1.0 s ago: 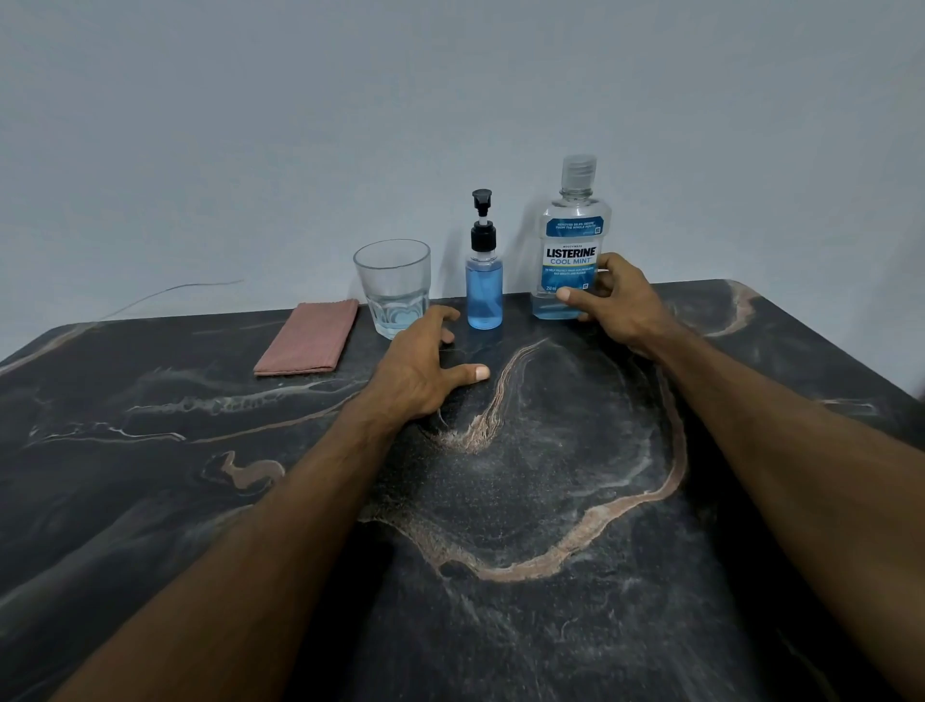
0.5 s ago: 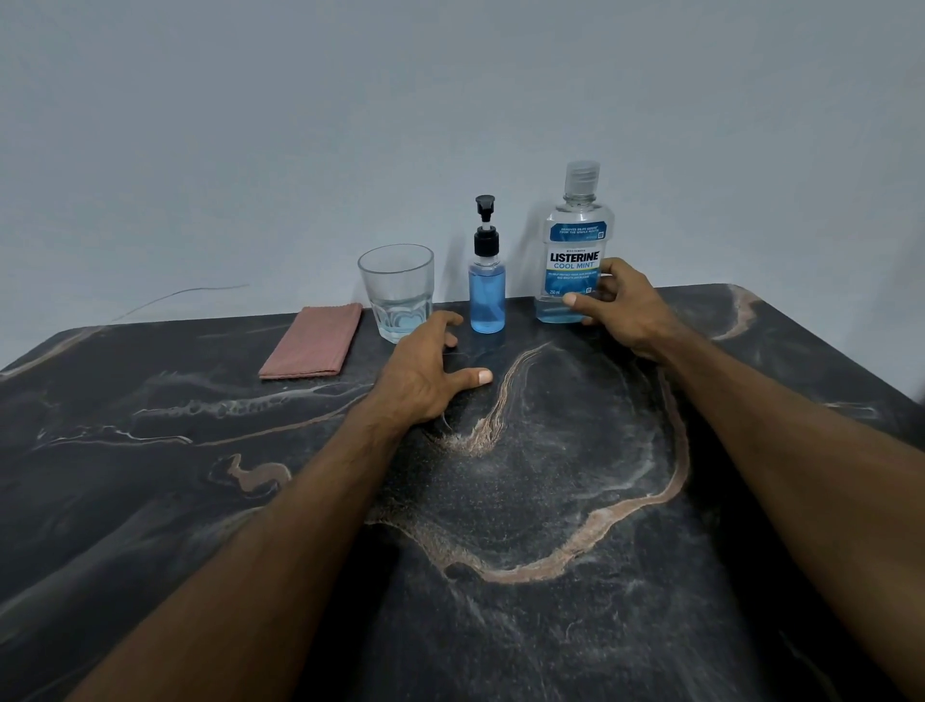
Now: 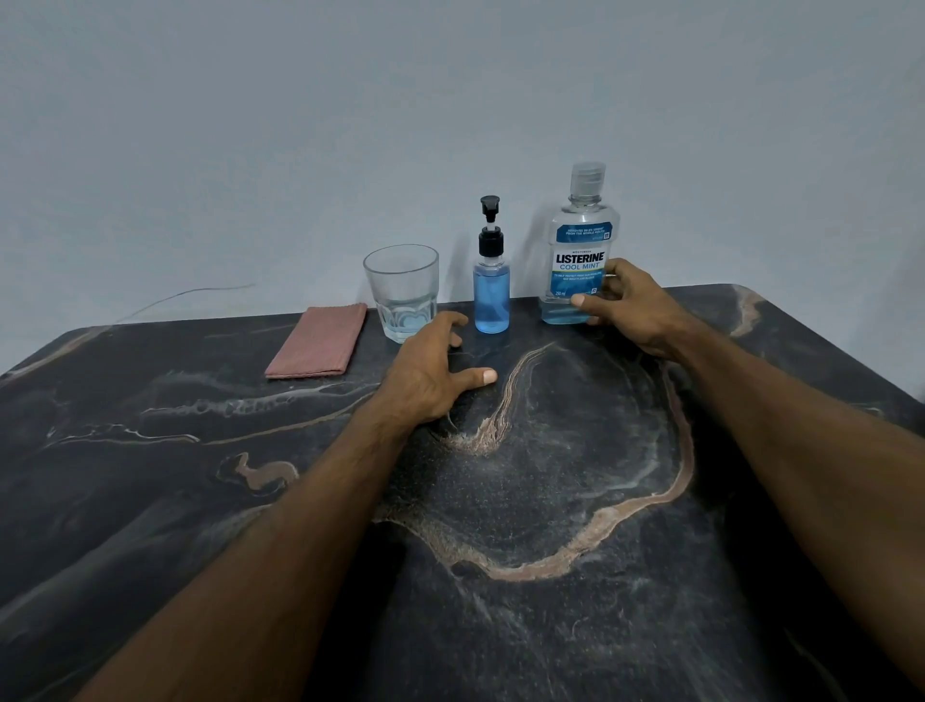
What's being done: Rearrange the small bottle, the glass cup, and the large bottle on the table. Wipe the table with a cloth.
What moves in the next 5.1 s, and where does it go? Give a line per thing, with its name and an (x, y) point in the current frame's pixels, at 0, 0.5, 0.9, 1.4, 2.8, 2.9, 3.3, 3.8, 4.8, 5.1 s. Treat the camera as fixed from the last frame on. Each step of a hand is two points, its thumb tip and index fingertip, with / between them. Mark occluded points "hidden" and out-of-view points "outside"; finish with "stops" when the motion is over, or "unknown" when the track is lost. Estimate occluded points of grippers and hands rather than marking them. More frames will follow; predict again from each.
folded pink cloth: (318, 342) (318, 342) (318, 342) (309, 340) (315, 605) (312, 640) (556, 532) (618, 633) (570, 459) (494, 562)
left hand: (495, 371)/(465, 318) (427, 385)/(405, 340) (293, 408)/(280, 369) (280, 404)/(267, 367) (242, 511)/(229, 469) (266, 506)/(254, 464) (308, 513)/(296, 466) (384, 484)/(368, 438) (354, 446)/(351, 429) (310, 429)/(317, 421)
right hand: (571, 300)/(582, 274) (550, 312)/(572, 300) (323, 374)/(337, 344) (335, 358)/(333, 348) (269, 656)/(310, 555) (281, 693)/(308, 584) (540, 553)/(555, 494) (616, 663)/(605, 568) (546, 477)/(575, 429) (491, 583)/(505, 491)

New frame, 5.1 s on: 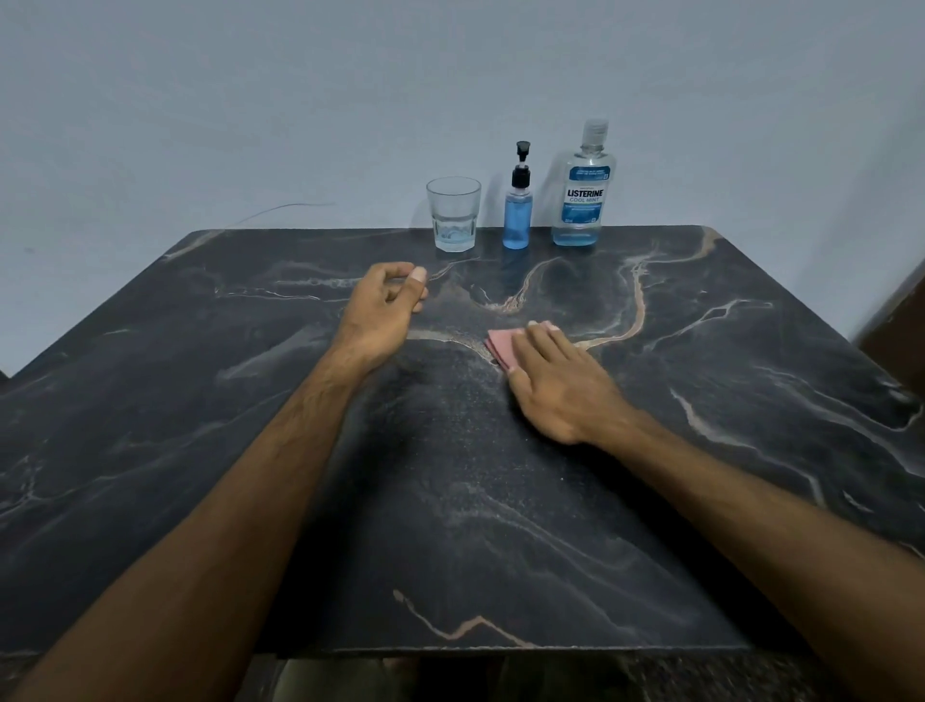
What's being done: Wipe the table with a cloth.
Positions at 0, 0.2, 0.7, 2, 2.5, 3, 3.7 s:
folded pink cloth: (515, 352) (554, 317) (421, 318) (380, 343) (379, 273) (380, 242) (376, 241)
left hand: (419, 268)/(417, 270) (399, 265)/(399, 270) (380, 263)/(382, 267) (311, 273)/(314, 276) (333, 245)/(331, 247) (342, 234)/(339, 236) (368, 270)/(358, 255)
right hand: (512, 364)/(521, 329) (549, 326)/(565, 309) (412, 330)/(430, 305) (374, 390)/(382, 343) (371, 302)/(384, 294) (372, 264)/(381, 253) (400, 278)/(411, 252)

